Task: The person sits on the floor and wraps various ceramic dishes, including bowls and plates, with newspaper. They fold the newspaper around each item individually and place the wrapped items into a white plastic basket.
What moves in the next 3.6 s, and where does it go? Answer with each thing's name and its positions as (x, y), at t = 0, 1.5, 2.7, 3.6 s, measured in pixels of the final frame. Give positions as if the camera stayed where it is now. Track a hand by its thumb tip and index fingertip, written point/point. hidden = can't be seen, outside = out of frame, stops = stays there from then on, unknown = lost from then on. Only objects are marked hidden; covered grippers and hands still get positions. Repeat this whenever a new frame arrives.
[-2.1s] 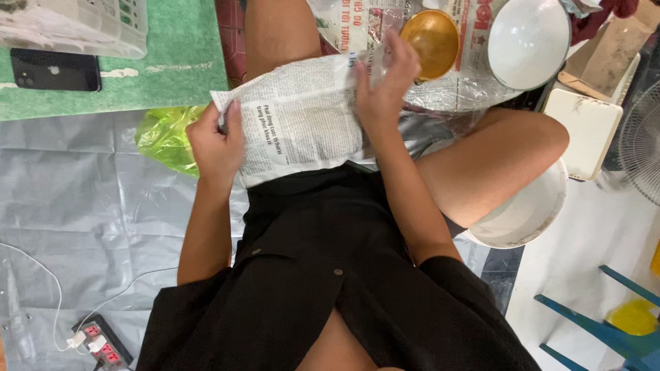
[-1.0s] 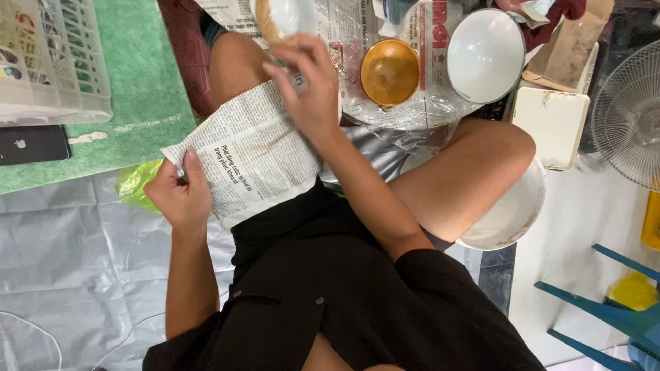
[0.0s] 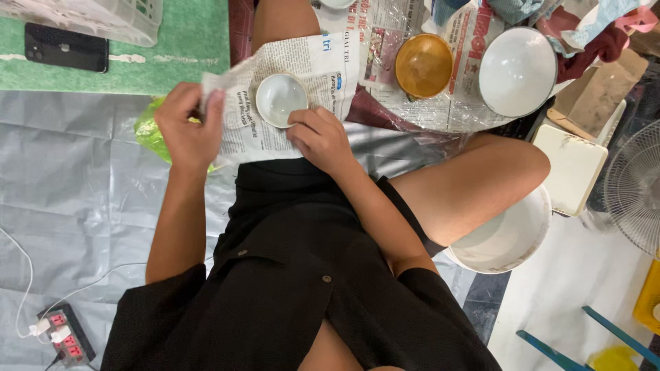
newspaper sheet with black and blue headings: (284, 98) (308, 84) (302, 91) (294, 115)
left hand: (219, 92)/(217, 88) (270, 142)/(284, 121) (275, 128)/(273, 123) (272, 114)/(270, 84)
right hand: (291, 133)/(294, 135) (303, 124)/(307, 98) (290, 145)/(283, 114) (324, 110)/(318, 100)

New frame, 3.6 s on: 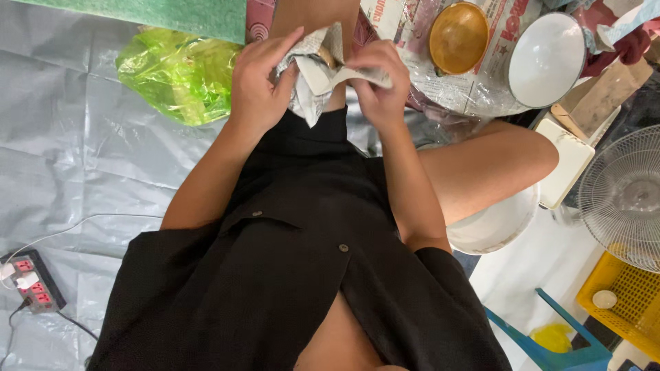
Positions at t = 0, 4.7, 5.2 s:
left hand: (295, 67)/(300, 30) outside (440, 118)/(461, 108)
right hand: (351, 74)/(350, 60) (295, 105)/(305, 68) (529, 151)/(514, 78)

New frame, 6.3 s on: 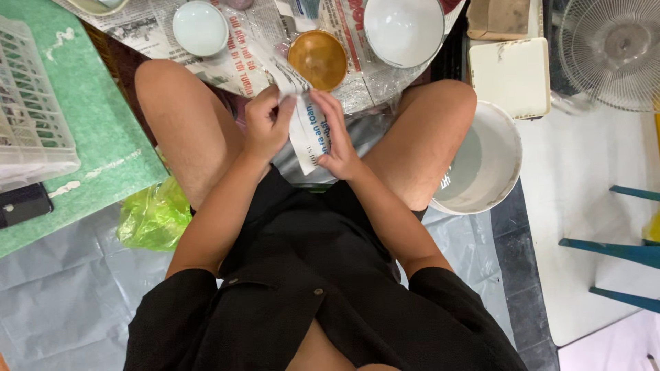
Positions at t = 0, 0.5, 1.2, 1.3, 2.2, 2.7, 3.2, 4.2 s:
newspaper sheet with red SAIGON masthead: (299, 108) (299, 99) (304, 83) (305, 83) (251, 114) (197, 177) (175, 164) (164, 151)
left hand: (293, 98)/(292, 99) (315, 123)/(305, 92) (315, 124)/(314, 87) (312, 118)/(315, 84) (181, 168)/(181, 168) (148, 195)/(139, 182) (121, 175)/(115, 170) (117, 169)/(113, 165)
right hand: (320, 161)/(312, 96) (318, 123)/(321, 92) (322, 106)/(323, 87) (326, 104)/(331, 87) (339, 103)/(346, 87) (270, 134)/(280, 114) (184, 167)/(165, 134) (199, 50)/(189, 41)

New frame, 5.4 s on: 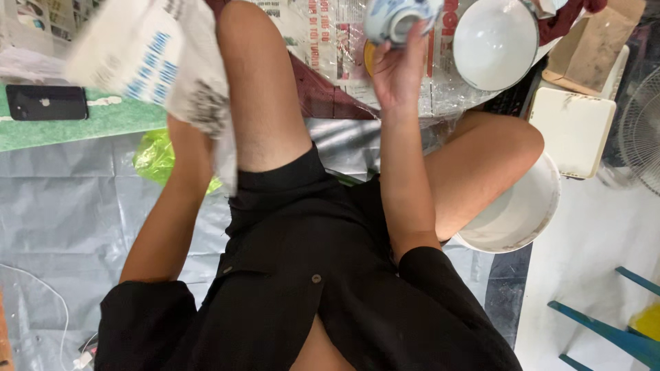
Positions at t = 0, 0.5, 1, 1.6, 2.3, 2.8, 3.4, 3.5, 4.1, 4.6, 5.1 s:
newspaper sheet with red SAIGON masthead: (165, 64) (239, 75) (259, 93) (252, 113) (266, 96) (265, 98) (267, 94) (268, 90) (278, 98) (263, 90) (260, 94)
small blue-patterned white bowl: (400, 19) (436, 24) (343, 51) (271, 87) (262, 102) (260, 97) (260, 98) (262, 94) (263, 94) (260, 85) (260, 90)
left hand: (225, 102)/(221, 77) (270, 99)/(248, 72) (279, 131)/(284, 113) (200, 108)/(190, 92) (218, 129)/(225, 113) (202, 132)/(202, 118) (262, 128)/(245, 119) (271, 140)/(249, 114) (265, 137)/(263, 123) (263, 128)/(257, 117) (252, 121)/(219, 105)
right hand: (427, 26)/(407, 11) (430, 13)/(438, 0) (343, 67)/(345, 43) (273, 118)/(250, 104) (254, 146)/(250, 124) (254, 135)/(242, 106) (261, 132)/(262, 124) (264, 133)/(264, 122) (325, 125)/(320, 119) (268, 142)/(260, 119) (257, 163)/(251, 123)

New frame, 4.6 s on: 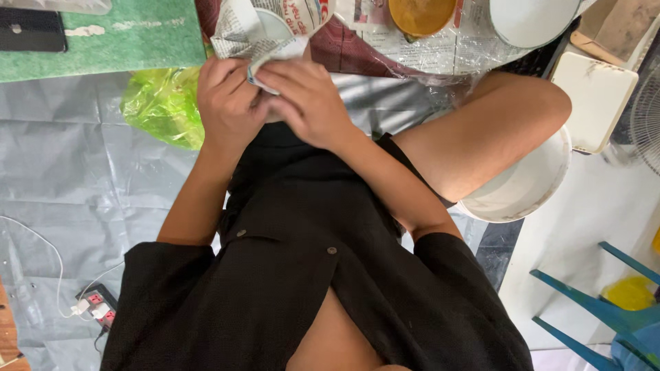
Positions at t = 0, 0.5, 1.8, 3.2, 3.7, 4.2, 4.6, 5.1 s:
newspaper sheet with red SAIGON masthead: (273, 39) (270, 45) (262, 70) outside outside outside outside outside
left hand: (271, 85)/(265, 71) (259, 76)/(222, 54) (257, 70)/(245, 63) (460, 25)/outside (448, 34)/outside (443, 54)/(464, 34) (320, 27)/(327, 7) outside
right hand: (276, 102)/(269, 73) (263, 125)/(257, 78) (276, 64)/(264, 52) (536, 10)/outside unknown

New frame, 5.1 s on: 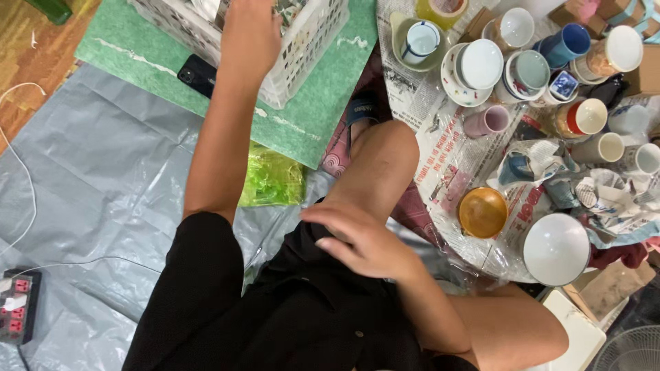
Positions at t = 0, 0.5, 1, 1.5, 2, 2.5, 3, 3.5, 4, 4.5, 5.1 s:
newspaper sheet with green picture: hidden hidden (463, 207) (476, 227) (477, 222) (481, 220) (484, 220) (481, 208) (484, 200) (474, 224) (454, 208)
left hand: (279, 17)/outside (279, 9)/(271, 3) (427, 222)/(443, 222) (456, 248)/(477, 233) (473, 219)/(483, 212) (464, 225)/(498, 221) (475, 224)/(482, 220) (472, 203)/(475, 202) (450, 162)/(447, 165) (442, 195)/(444, 193) (443, 150)/(447, 159)
right hand: (320, 244)/(304, 217) (322, 230)/(310, 209) (482, 245)/(484, 198) (491, 248)/(503, 215) (477, 235)/(498, 209) (481, 233)/(500, 210) (497, 236)/(511, 209) (477, 225)/(501, 212) (514, 230)/(514, 226) (527, 260)/(533, 265) (502, 276)/(503, 277)

